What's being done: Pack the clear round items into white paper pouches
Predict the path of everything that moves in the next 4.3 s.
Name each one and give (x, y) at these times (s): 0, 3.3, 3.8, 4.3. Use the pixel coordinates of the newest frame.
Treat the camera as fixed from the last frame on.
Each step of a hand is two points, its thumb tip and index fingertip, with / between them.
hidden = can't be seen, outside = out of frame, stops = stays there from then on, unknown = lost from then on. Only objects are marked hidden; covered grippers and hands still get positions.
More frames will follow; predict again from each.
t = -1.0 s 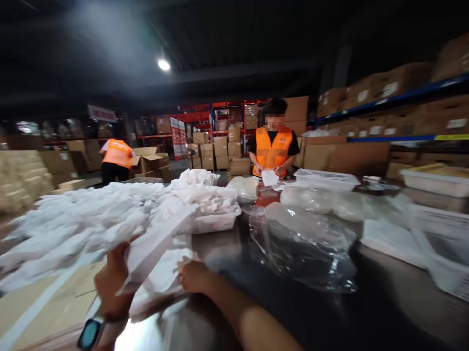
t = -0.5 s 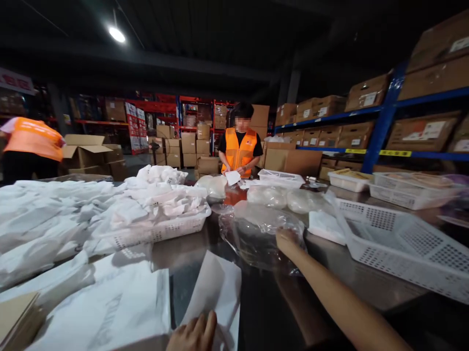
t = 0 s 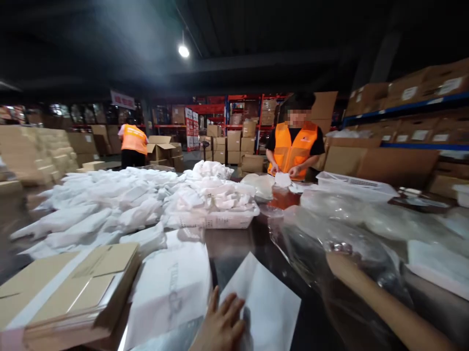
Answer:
white paper pouch: (260, 307) (245, 307) (248, 313) (252, 321)
left hand: (248, 324)/(240, 324) (220, 336)/(240, 313) unknown

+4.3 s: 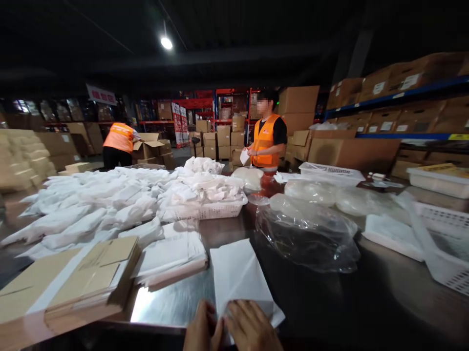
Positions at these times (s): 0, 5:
white paper pouch: (242, 283) (247, 299)
left hand: (219, 310)/(214, 315) (209, 315)/(218, 297)
right hand: (236, 316)/(224, 311) outside

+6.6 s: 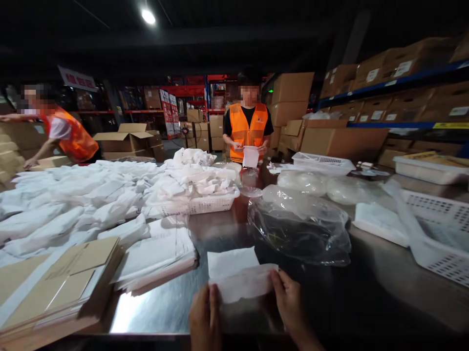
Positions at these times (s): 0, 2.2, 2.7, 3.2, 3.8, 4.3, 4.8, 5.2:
white paper pouch: hidden hidden hidden (162, 240) (173, 244) (231, 254) (226, 264) (222, 269)
clear round item: hidden hidden hidden hidden hidden hidden (292, 210) (272, 232)

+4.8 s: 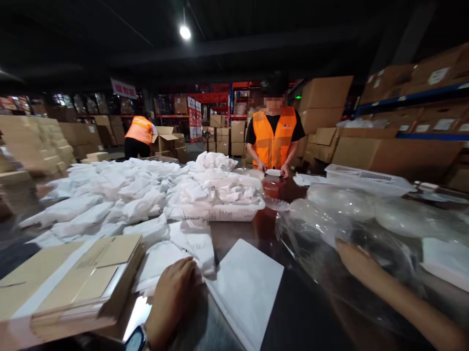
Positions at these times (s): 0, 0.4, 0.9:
white paper pouch: (248, 288) (243, 293) (261, 287)
clear round item: (331, 234) (305, 258) (305, 258)
left hand: (193, 274)/(198, 270) (191, 262)/(199, 259) (201, 278)/(216, 272)
right hand: (323, 263)/(325, 279) (248, 311)/(248, 272) (328, 269)/(324, 256)

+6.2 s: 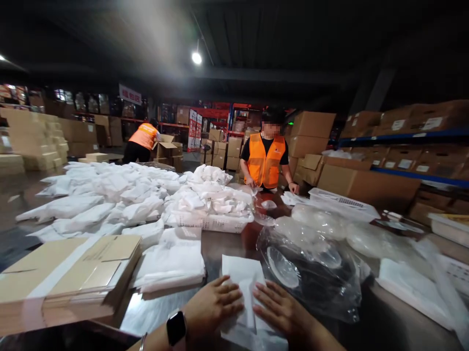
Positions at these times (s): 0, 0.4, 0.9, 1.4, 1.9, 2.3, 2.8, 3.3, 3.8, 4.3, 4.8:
white paper pouch: (248, 300) (251, 298) (249, 282) (247, 276) (252, 263) (246, 271) (247, 271) (246, 273) (246, 274) (249, 273) (256, 271)
left hand: (237, 315)/(246, 309) (231, 254)/(218, 270) (232, 306)/(237, 299) unknown
right hand: (265, 313)/(254, 307) (273, 262)/(265, 276) (274, 295)/(253, 285) (266, 287)/(252, 289) (272, 258)/(268, 272) (264, 263)/(269, 281) (264, 263)/(271, 282) (264, 267)/(269, 281) (265, 267)/(272, 280) (264, 264)/(271, 278) (275, 257)/(275, 271)

